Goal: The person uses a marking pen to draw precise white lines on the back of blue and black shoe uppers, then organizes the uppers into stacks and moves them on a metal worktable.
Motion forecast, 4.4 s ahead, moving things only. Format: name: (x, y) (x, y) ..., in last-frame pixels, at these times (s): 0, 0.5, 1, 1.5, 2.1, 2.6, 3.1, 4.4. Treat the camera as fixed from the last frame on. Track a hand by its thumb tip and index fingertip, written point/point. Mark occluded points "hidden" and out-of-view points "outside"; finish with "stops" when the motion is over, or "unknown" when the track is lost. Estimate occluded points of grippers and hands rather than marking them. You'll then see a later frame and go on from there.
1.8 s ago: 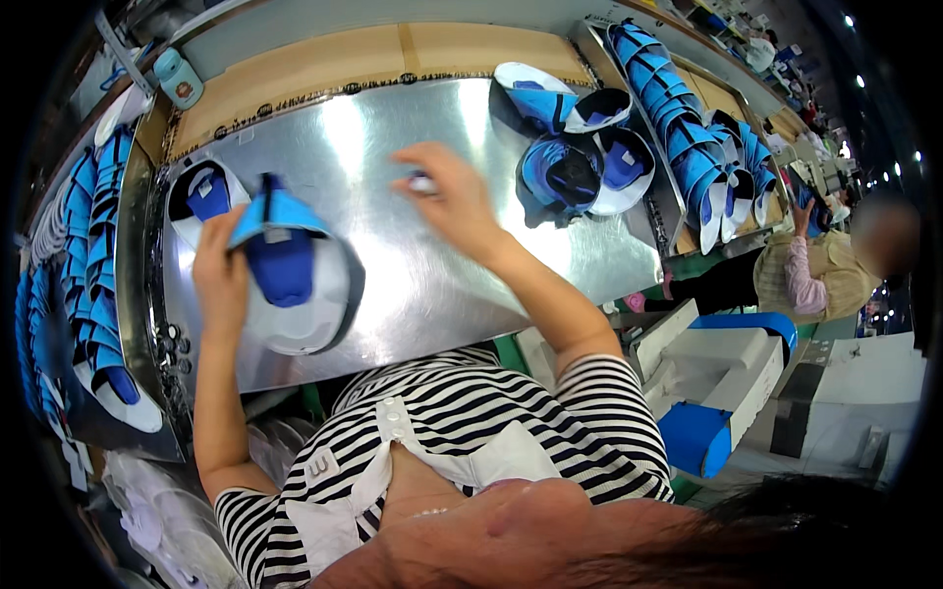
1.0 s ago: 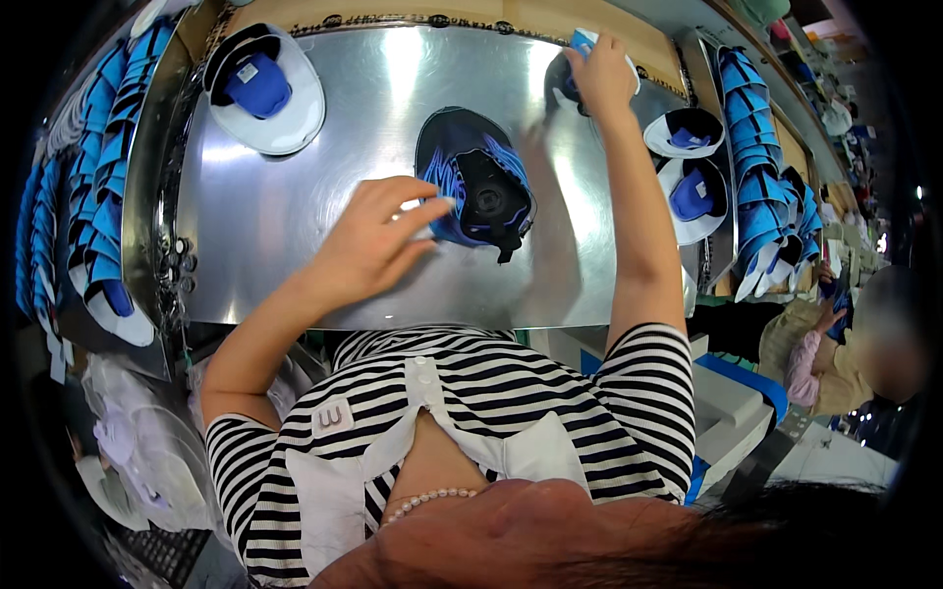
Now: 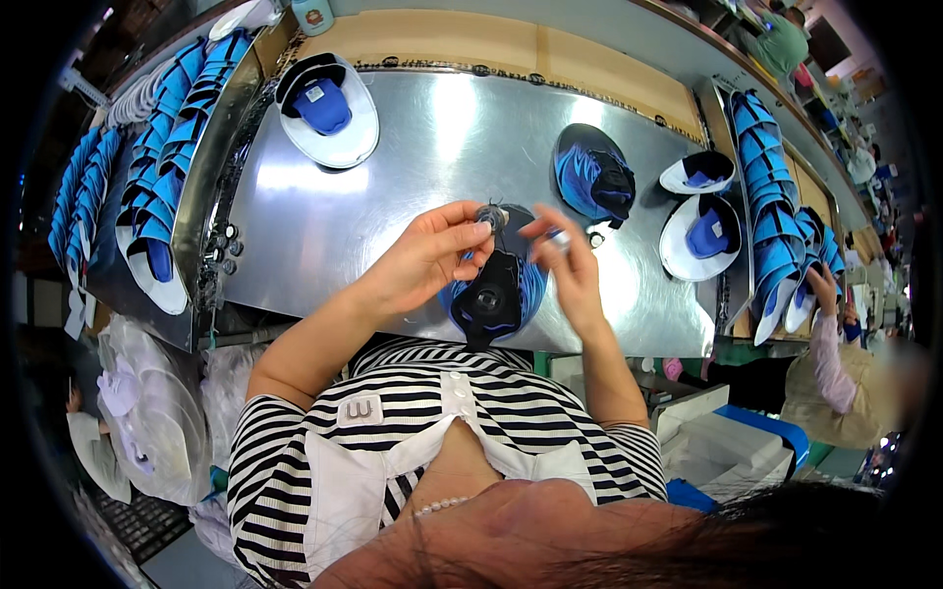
small blue and white marking pen: (558, 239) (519, 250) (519, 254) (519, 257) (535, 292) (489, 272) (519, 293) (519, 302)
round black lacing dial: (492, 219) (495, 261) (497, 263) (491, 257) (488, 218) (478, 204) (473, 194) (498, 276)
left hand: (478, 221)/(495, 219) (485, 255)/(501, 268) (488, 257)/(502, 272) (485, 253)/(497, 264) (477, 214)/(489, 218) (475, 213)/(482, 201) (474, 200)/(482, 194) (495, 287)/(493, 268)
right hand: (549, 241)/(545, 210) (533, 225)/(509, 221) (536, 231)/(511, 225) (534, 232)/(509, 228) (503, 286)/(495, 286) (466, 276)/(469, 248) (499, 285)/(500, 263) (511, 292)/(508, 267)

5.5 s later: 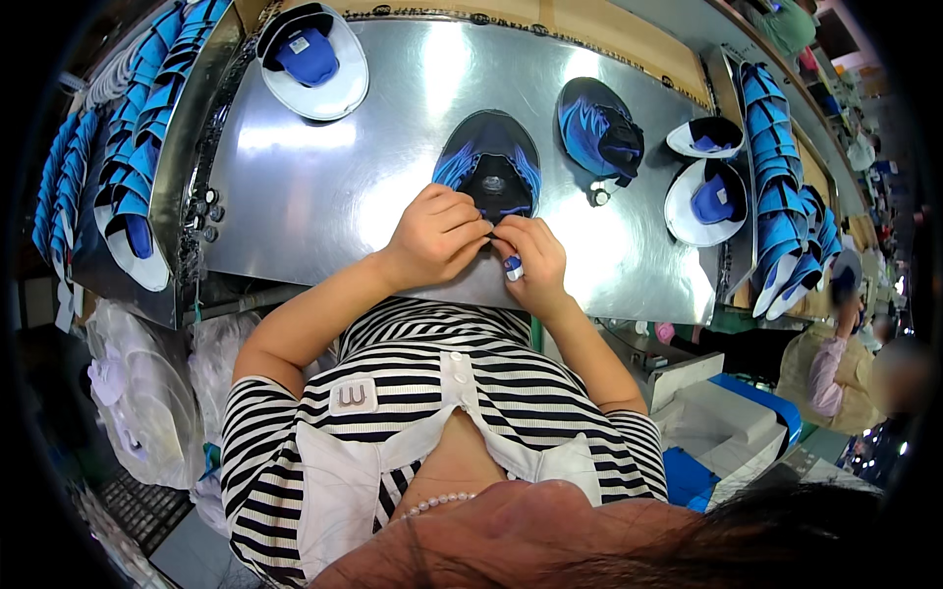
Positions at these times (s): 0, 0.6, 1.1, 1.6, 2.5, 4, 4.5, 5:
blue and black shoe upper: (488, 177) (352, 121) (313, 70) stops
blue and black shoe upper: (598, 131) (594, 122) (508, 133) (476, 220) stops
blue and black shoe upper: (704, 138) (704, 138) (704, 138) (681, 130) (620, 134) stops
small blue and white marking pen: (513, 267) (539, 236) (560, 212) (702, 130) (548, 183) (527, 205) (528, 205) (542, 238)
round black lacing dial: (598, 196) (598, 196) (598, 196) (566, 187) (482, 168) (506, 212) (507, 212) (491, 157)
left hand: (481, 236)/(485, 223) (313, 87)/(320, 54) (445, 187)/(475, 142) (510, 236)/(525, 232) (475, 172)/(493, 167) (502, 212)/(501, 227) (501, 211)/(503, 223) (481, 157)/(497, 161)
right hand: (497, 240)/(498, 226) (593, 173)/(606, 144) (560, 202)/(554, 177) (701, 132)/(702, 113) (539, 193)/(527, 160) (544, 179)/(516, 175) (543, 181)/(518, 177) (509, 232)/(500, 230)

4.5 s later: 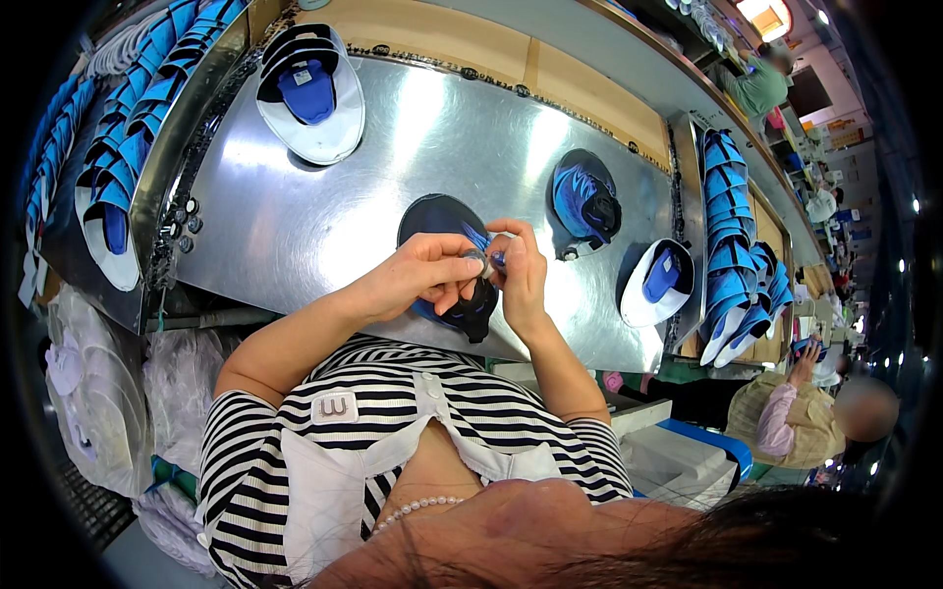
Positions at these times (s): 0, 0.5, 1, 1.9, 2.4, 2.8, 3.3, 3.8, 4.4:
blue and black shoe upper: (449, 265) (449, 265) (449, 265) (451, 268) (448, 266) (449, 261) (461, 242) (457, 222) (450, 233)
small blue and white marking pen: (498, 261) (507, 292) (478, 276) (488, 311) (480, 311) (484, 307) (495, 265) (473, 300) (539, 181)
round black lacing dial: (477, 265) (466, 212) (462, 200) (452, 250) (460, 266) hidden hidden hidden hidden
left hand: (475, 265)/(475, 276) (460, 212)/(473, 217) (464, 206)/(471, 206) (443, 236)/(458, 244) (448, 253)/(461, 260) (461, 301)/(461, 267) (464, 276)/(464, 241) (443, 276)/(447, 258) (427, 217)/(465, 179)
right hand: (514, 240)/(491, 234) (477, 283)/(469, 281) (445, 271)/(438, 249) (483, 314)/(467, 282) (478, 302)/(478, 285) (473, 294)/(474, 266) (476, 270)/(485, 233) (459, 277)/(464, 263) (502, 180)/(494, 178)

